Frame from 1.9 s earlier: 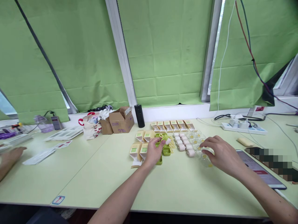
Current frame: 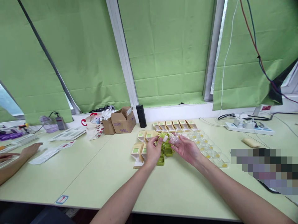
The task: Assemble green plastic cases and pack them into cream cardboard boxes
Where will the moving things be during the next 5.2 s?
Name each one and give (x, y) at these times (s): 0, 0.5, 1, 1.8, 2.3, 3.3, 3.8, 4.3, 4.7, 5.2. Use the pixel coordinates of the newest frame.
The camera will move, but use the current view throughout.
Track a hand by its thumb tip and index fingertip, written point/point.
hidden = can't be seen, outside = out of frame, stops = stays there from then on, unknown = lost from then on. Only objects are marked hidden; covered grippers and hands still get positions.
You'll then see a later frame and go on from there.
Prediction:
green plastic lid with white insert: (163, 138) (163, 137) (163, 138) (165, 140) (165, 140) (167, 142) (168, 142) (170, 141) (171, 141) (175, 139)
clear plastic case base: (175, 140) (176, 139) (177, 140) (174, 142) (171, 144) (170, 147) (170, 147) (171, 145) (172, 145) (175, 143)
left hand: (162, 136)/(161, 137) (162, 136)/(161, 138) (162, 136)/(161, 137) (163, 138)/(162, 137) (164, 138)/(164, 138) (167, 140)/(166, 139) (166, 139)/(166, 137) (169, 145)/(167, 137) stops
right hand: (178, 136)/(175, 134) (180, 136)/(179, 135) (178, 138)/(179, 136) (173, 145)/(176, 138) (174, 148)/(175, 139) (172, 147)/(172, 139) (171, 148)/(172, 138) (172, 145)/(173, 137) (174, 144)/(173, 139) (179, 141)/(176, 136)

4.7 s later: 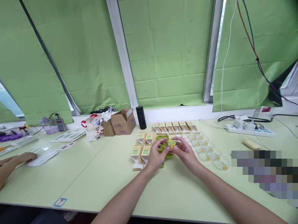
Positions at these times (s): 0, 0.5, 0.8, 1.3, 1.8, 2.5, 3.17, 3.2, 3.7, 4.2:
green plastic lid with white insert: (171, 143) (175, 141) (174, 142) (171, 143) (170, 145) (178, 160) stops
clear plastic case base: (172, 147) (175, 145) (175, 145) (173, 148) (172, 149) (178, 166) stops
left hand: (170, 147)/(168, 140) (168, 145)/(167, 139) (168, 145)/(167, 139) (172, 147)/(167, 138) (171, 150)/(170, 140) (181, 169)/(179, 158) (167, 145)/(168, 141) (164, 143)/(166, 140) (159, 137)/(160, 136) (159, 140)/(161, 136)
right hand: (174, 147)/(173, 141) (179, 143)/(176, 138) (179, 142)/(176, 137) (177, 145)/(178, 136) (179, 143)/(180, 135) (183, 139)/(184, 137) stops

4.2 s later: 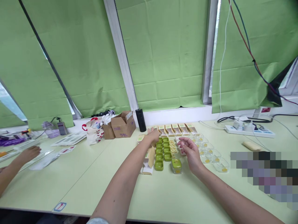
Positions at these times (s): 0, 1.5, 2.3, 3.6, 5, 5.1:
cream cardboard box: (153, 129) (173, 137) (171, 136) (166, 146) (166, 142) (167, 142)
left hand: (158, 142)/(160, 138) (161, 167)/(168, 163) (168, 145)/(164, 135) (163, 149)/(160, 139) (161, 142)/(158, 137) (161, 143)/(158, 137)
right hand: (180, 142)/(180, 140) (175, 135)/(179, 132) (175, 145)/(176, 132) (179, 144)/(177, 136) (176, 147)/(170, 141) (175, 146)/(171, 140)

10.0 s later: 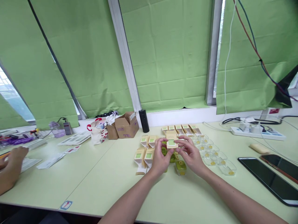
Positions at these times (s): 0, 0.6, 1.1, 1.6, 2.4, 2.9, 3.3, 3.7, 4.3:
green plastic lid with white insert: (181, 166) (181, 166) (181, 166) (181, 166) (182, 166) (191, 163) stops
clear plastic case base: (181, 172) (181, 172) (181, 172) (181, 172) (182, 173) (192, 169) stops
cream cardboard box: (171, 141) (171, 140) (170, 137) (169, 137) (170, 146) (180, 166) stops
left hand: (173, 148)/(168, 141) (172, 148)/(168, 142) (172, 149)/(167, 139) (169, 144)/(166, 139) (171, 151)/(168, 143) (176, 173)/(174, 159) (174, 174)/(172, 154) (173, 163)/(176, 160) (170, 162)/(173, 148)
right hand: (177, 148)/(175, 143) (178, 148)/(175, 145) (176, 150)/(172, 145) (177, 153)/(175, 138) (185, 171)/(182, 167) (195, 167)/(190, 161) stops

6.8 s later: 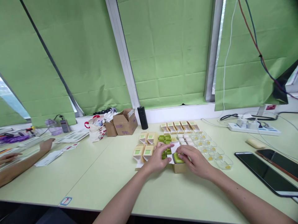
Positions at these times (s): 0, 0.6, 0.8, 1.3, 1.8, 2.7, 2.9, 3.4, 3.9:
right hand: (180, 154)/(179, 159) (179, 157)/(180, 161) (180, 157)/(179, 162) (188, 145)/(184, 145) (185, 151)/(183, 143) (182, 152)/(183, 144) (182, 152)/(182, 145) (180, 154)/(181, 144) (179, 155)/(180, 146)

